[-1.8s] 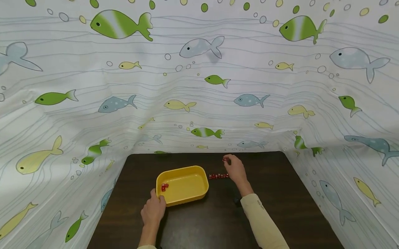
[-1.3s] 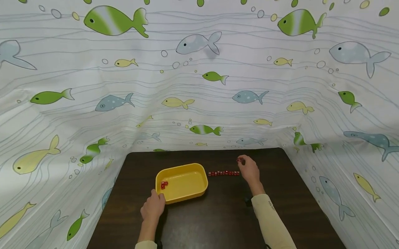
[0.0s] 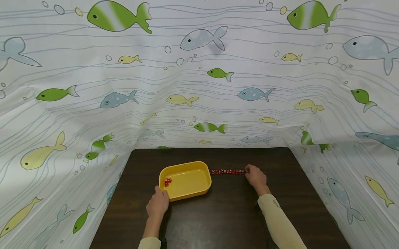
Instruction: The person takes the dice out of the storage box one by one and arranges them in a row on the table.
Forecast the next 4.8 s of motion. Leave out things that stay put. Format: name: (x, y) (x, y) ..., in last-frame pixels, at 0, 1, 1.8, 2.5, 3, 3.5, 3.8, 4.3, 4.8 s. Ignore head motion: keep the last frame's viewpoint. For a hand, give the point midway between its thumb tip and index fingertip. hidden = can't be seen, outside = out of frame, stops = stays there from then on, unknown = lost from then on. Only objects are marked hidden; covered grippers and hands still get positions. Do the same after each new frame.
right hand: (244, 173) (236, 159) (189, 161) (170, 179) (168, 181) (166, 186) (166, 187) (164, 186) (167, 183)

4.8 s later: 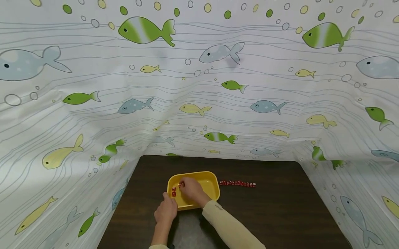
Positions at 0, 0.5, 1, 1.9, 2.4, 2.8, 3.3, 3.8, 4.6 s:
red die: (181, 185) (190, 181) (199, 178) (221, 171) (231, 173) (242, 173) (254, 173) (260, 179) (261, 182)
right hand: (176, 189) (184, 185) (194, 181) (218, 174) (229, 174) (240, 174) (252, 174) (258, 180) (258, 184)

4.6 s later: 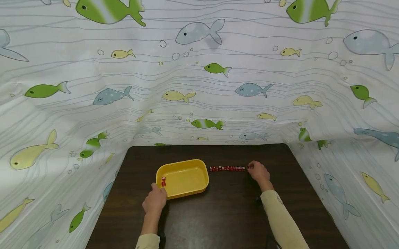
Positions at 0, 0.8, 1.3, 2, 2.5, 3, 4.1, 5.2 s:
right hand: (247, 170) (246, 169) (244, 163) (222, 157) (192, 163) (169, 179) (156, 189) (163, 187)

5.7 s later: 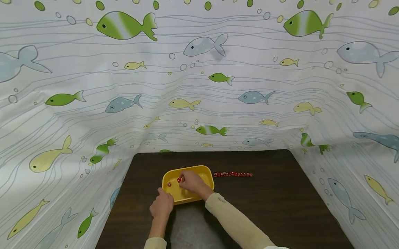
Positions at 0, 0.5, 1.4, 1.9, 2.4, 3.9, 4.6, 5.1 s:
red die: (180, 180) (194, 170) (221, 161) (237, 161) (251, 164) (255, 173) stops
right hand: (176, 184) (190, 173) (218, 163) (235, 164) (250, 165) (253, 175) (237, 166) (201, 165)

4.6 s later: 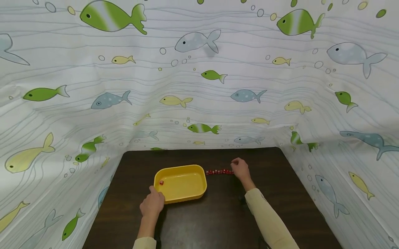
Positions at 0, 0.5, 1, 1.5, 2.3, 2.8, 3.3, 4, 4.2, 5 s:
red die: (161, 183) (161, 183) (161, 183) (161, 183) (161, 182) (169, 179) (175, 173) (193, 165) (201, 163) (227, 161)
right hand: (229, 164) (193, 163) (168, 178) (159, 181) (156, 187) (163, 183) (169, 177) (189, 167) (197, 164) (225, 162)

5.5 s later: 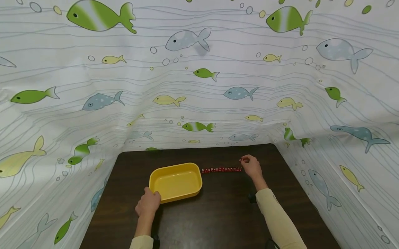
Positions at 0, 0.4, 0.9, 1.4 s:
red die: (241, 160) (244, 164) (245, 167) (244, 168)
right hand: (239, 161) (243, 165) (243, 169) (242, 170)

